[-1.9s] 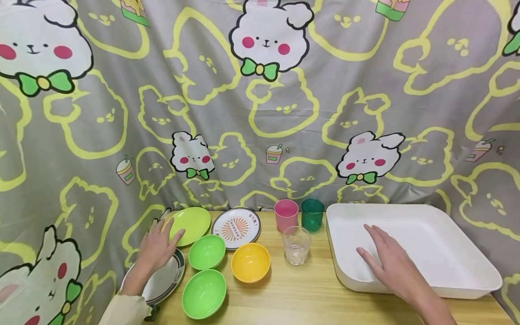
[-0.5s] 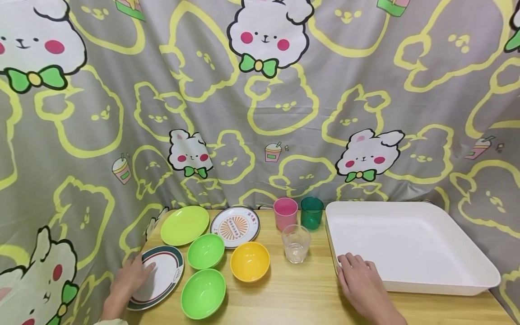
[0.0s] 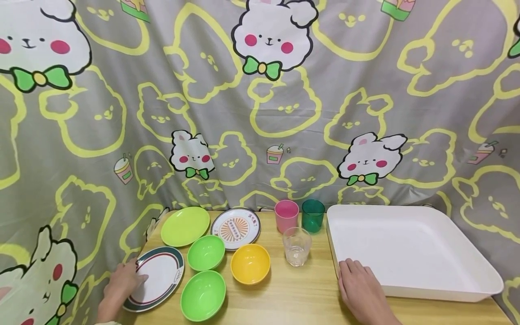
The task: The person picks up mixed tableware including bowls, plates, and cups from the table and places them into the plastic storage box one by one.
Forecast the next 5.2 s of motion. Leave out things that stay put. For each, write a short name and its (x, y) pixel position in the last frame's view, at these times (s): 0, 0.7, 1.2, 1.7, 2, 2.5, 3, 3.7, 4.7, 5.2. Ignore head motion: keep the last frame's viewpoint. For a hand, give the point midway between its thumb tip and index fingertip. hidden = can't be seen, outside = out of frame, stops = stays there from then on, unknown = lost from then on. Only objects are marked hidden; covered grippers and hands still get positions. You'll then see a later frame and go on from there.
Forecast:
white plate with teal and red rim: (154, 278) (153, 278) (150, 274) (143, 267) (147, 261) (153, 240) (166, 232) (175, 228) (191, 228) (196, 228)
left hand: (137, 272) (133, 272) (121, 263) (111, 256) (112, 252) (120, 236) (132, 230) (141, 228) (159, 224) (164, 222)

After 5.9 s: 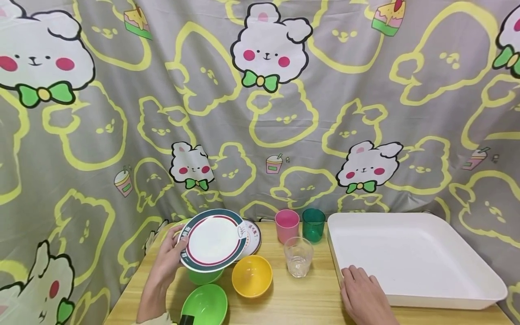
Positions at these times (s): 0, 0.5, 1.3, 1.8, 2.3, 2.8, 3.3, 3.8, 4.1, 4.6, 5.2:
white plate with teal and red rim: (212, 240) (218, 241) (233, 244) (244, 246) (252, 245) (261, 241) (275, 234) (289, 233) (290, 235) (293, 239) (294, 240)
left hand: (183, 232) (189, 232) (205, 234) (217, 234) (225, 234) (234, 229) (247, 223) (261, 221) (262, 224) (266, 226) (267, 227)
right hand: (344, 285) (344, 285) (344, 267) (348, 252) (341, 237) (334, 228) (329, 220) (323, 221) (322, 225) (321, 232) (322, 233)

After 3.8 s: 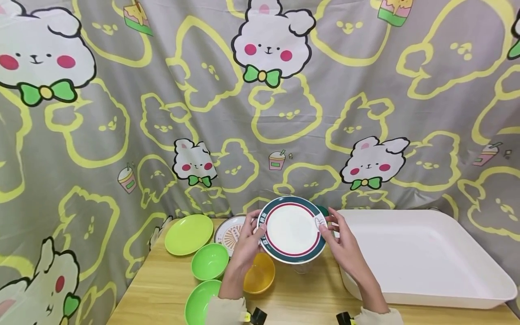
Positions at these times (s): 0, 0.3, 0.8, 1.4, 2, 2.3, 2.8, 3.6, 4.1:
white plate with teal and red rim: (292, 230) (292, 232) (296, 236) (297, 238) (303, 240) (306, 240) (321, 246) (366, 240) (391, 240)
left hand: (263, 219) (264, 221) (268, 223) (270, 224) (274, 228) (276, 230) (278, 238) (228, 220) (197, 219)
right hand: (326, 218) (325, 223) (324, 230) (325, 231) (330, 228) (334, 226) (350, 227) (397, 218) (417, 216)

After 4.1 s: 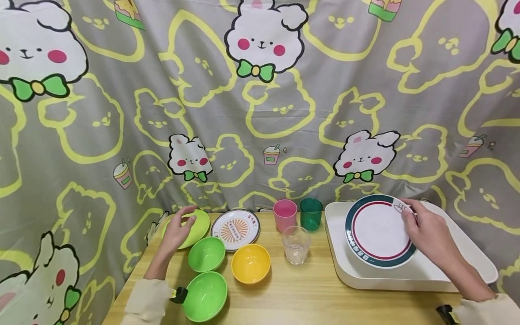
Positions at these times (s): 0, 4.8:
lime green plate: (188, 228) (175, 222)
left hand: (193, 213) (146, 232)

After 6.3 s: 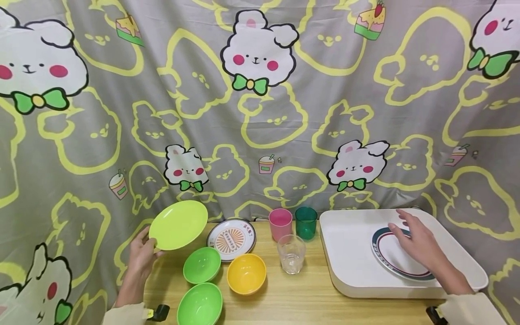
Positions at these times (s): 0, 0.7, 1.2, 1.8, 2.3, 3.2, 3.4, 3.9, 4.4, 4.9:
lime green plate: (178, 225) (186, 223) (193, 221) (207, 220) (222, 220) (243, 220) (248, 220) (256, 223) (263, 228) (270, 232)
left hand: (149, 236) (156, 232) (164, 230) (179, 228) (194, 225) (216, 222) (222, 221) (228, 222) (234, 224) (243, 226)
right hand: (397, 219) (384, 216) (371, 211) (351, 213) (346, 213) (324, 212) (318, 215) (318, 217) (302, 223) (298, 228)

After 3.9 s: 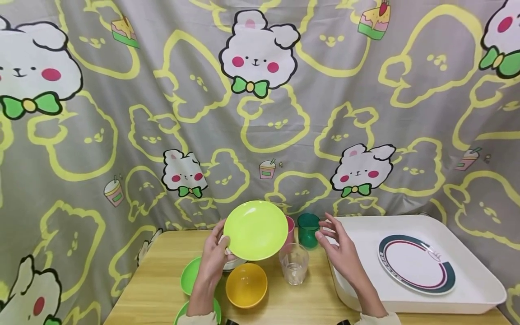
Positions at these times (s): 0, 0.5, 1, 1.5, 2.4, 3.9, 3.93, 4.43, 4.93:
lime green plate: (256, 230) (263, 236) (271, 240) (276, 243) (287, 242) (359, 234) (360, 235) (390, 243) (410, 252)
left hand: (227, 230) (234, 232) (242, 234) (248, 235) (258, 238) (219, 231) (218, 231) (210, 235) (206, 238)
right hand: (321, 225) (305, 231) (300, 236) (302, 240) (314, 233) (388, 219) (390, 220) (417, 223) (430, 226)

